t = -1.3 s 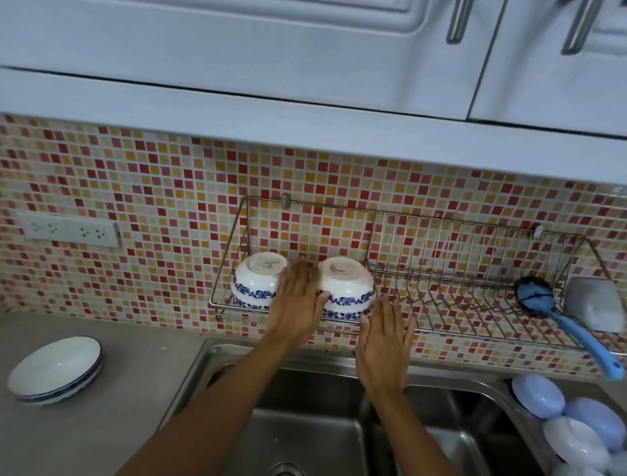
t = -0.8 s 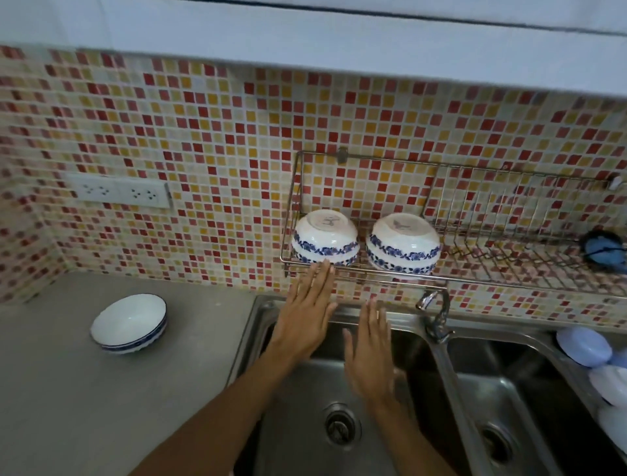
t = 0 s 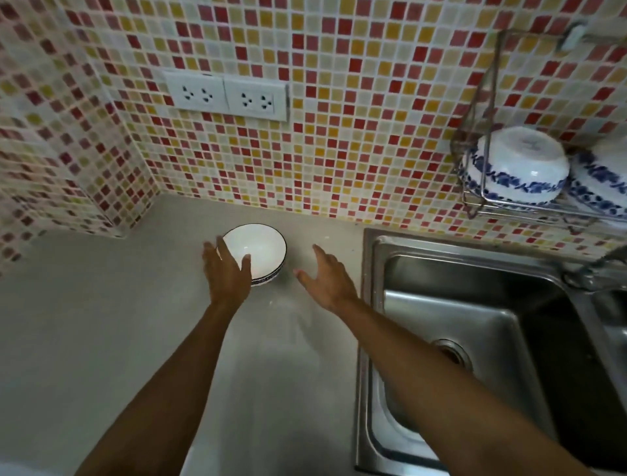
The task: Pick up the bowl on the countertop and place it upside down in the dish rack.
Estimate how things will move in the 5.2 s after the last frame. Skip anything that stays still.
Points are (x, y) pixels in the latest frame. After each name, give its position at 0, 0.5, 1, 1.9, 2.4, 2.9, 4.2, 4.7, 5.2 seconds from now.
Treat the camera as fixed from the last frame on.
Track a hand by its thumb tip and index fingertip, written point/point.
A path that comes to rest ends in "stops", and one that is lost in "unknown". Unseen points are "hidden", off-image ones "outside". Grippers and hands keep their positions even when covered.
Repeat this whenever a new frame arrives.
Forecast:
white bowl with blue floral band and dark rim: (255, 253) (253, 254) (320, 268) (543, 296) outside outside (564, 151) (572, 149) (591, 150)
left hand: (246, 256)/(217, 240) (225, 268)/(218, 251) (295, 269)/(288, 261) (503, 267)/(501, 255) outside/(584, 116) outside (574, 199)/(584, 141) (583, 181)/(563, 127) (588, 182)/(555, 134)
right hand: (296, 270)/(317, 244) (272, 268)/(277, 269) (346, 290)/(342, 286) outside outside outside outside outside outside

